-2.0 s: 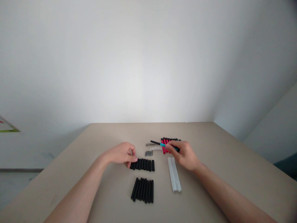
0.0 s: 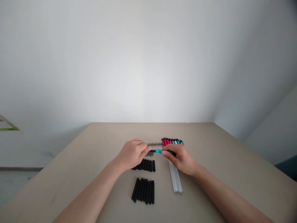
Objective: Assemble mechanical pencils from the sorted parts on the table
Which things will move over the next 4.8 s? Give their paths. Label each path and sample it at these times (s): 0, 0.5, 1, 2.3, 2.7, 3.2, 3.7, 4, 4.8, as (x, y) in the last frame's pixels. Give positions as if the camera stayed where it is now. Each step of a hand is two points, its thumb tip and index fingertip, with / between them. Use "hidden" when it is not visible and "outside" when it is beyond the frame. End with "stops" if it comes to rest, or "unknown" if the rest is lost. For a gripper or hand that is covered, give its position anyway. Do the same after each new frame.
long black pen barrel: (151, 151) (151, 151) (151, 151) (148, 149) (146, 144) (144, 141) (143, 141) (140, 139) (135, 170)
teal pen top with black clip: (163, 152) (163, 151) (163, 152) (165, 150) (168, 149) (170, 148) (170, 148) stops
white pen refill: hidden hidden hidden (155, 149) (157, 146) (158, 145) (158, 145) (159, 143) (160, 141)
left hand: (150, 148)/(145, 155) (152, 151)/(149, 155) (152, 151)/(148, 155) (147, 148)/(147, 152) (147, 145)/(149, 146) (142, 141)/(148, 140) (141, 142)/(148, 140) (139, 142)/(146, 136) (144, 172)/(142, 169)
right hand: (162, 152)/(162, 156) (162, 152)/(163, 153) (162, 153)/(164, 155) (166, 152)/(162, 151) (167, 150)/(158, 146) (169, 149)/(159, 145) (169, 149)/(160, 146) (169, 148)/(161, 146) (170, 146)/(163, 145)

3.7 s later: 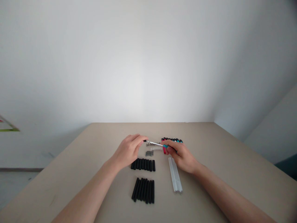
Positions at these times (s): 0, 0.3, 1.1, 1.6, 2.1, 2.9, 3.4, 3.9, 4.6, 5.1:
long black pen barrel: (143, 141) (140, 139) (135, 170) (127, 185) (131, 183) (132, 180) (132, 181) (132, 182) (133, 186) (132, 191)
left hand: (141, 142)/(148, 140) (139, 142)/(146, 136) (144, 171)/(142, 169) (136, 185)/(134, 180) (136, 180)/(135, 179) (133, 170)/(131, 176) (134, 175)/(133, 182) (138, 172)/(135, 178) (139, 172)/(134, 182) (140, 176)/(134, 188)

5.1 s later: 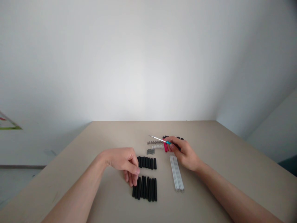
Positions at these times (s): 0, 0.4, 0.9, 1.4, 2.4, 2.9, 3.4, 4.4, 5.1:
teal pen top with black clip: (173, 145) (173, 145) (171, 147) (171, 148) (172, 144) (173, 145) (171, 147) (181, 137) (175, 151)
white pen refill: (161, 139) (160, 140) (159, 143) (159, 144) (162, 140) (162, 140) (160, 143) (165, 143) (174, 173)
small metal spring: (152, 136) (152, 136) (151, 142) (149, 143) (144, 153) (147, 153) stops
left hand: (142, 174)/(136, 185) (144, 175)/(138, 186) (150, 146)/(148, 137) (147, 142)/(147, 147) (143, 148)/(148, 148) (145, 148)/(149, 150) (150, 146)/(149, 140) (153, 149)/(152, 152) (147, 142)/(146, 148)
right hand: (171, 144)/(164, 143) (170, 145)/(164, 144) (169, 148)/(162, 146) (170, 149)/(161, 146) (172, 145)/(164, 143) (172, 145)/(164, 143) (171, 148)/(162, 146) (175, 135)/(175, 142) (173, 155)/(175, 159)

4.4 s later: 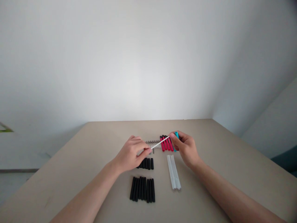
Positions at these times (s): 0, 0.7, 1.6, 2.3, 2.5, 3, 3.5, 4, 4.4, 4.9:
teal pen top with black clip: (177, 136) (171, 151) (169, 154) (169, 156) (169, 159) (169, 162) (173, 135) (178, 131) (186, 124) (180, 127)
white pen refill: (161, 142) (170, 173) (168, 171) (169, 172) stops
left hand: (149, 148)/(148, 152) (143, 142)/(142, 148) (143, 142)/(141, 151) (143, 142)/(141, 150) (143, 142)/(141, 150) (143, 142)/(141, 150) (141, 141)/(139, 149) (140, 139)/(137, 148) (139, 139)/(137, 148) (143, 141)/(143, 145)
right hand: (171, 135)/(172, 141) (169, 155)/(171, 158) (170, 156)/(162, 159) (174, 159)/(166, 164) (174, 160)/(166, 166) (173, 164)/(169, 171) (173, 133)/(171, 140) (183, 125)/(180, 128) (185, 128)/(186, 125) (179, 130)/(179, 127)

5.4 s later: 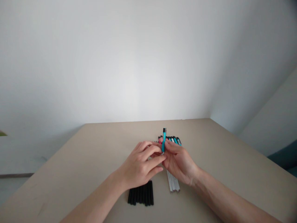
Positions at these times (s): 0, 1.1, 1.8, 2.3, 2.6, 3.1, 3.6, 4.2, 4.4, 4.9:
teal pen top with black clip: (164, 140) (168, 135) (166, 136) (166, 137) (166, 137) (166, 136) (169, 133) (173, 130) (173, 129) (186, 141)
small white plastic insert: (163, 154) (140, 143) (145, 147) stops
left hand: (161, 167)/(167, 157) (138, 143)/(140, 144) (142, 147)/(145, 149) (143, 148)/(145, 150) (144, 148)/(145, 149) (142, 147)/(145, 148) (141, 147)/(145, 147) (140, 146)/(144, 147) (138, 145)/(143, 146) (134, 141)/(139, 141)
right hand: (164, 141)/(162, 142) (166, 136)/(166, 137) (165, 138)/(165, 139) (165, 138)/(164, 139) (165, 138)/(164, 140) (165, 138)/(164, 140) (168, 135)/(167, 136) (173, 130)/(170, 132) (174, 129)/(171, 130) (190, 142)/(187, 140)

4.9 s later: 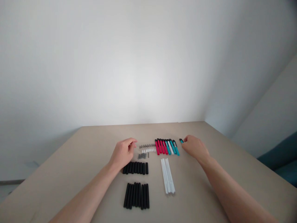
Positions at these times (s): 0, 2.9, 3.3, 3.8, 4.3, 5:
right hand: (186, 144)/(184, 142) (181, 137)/(180, 137) stops

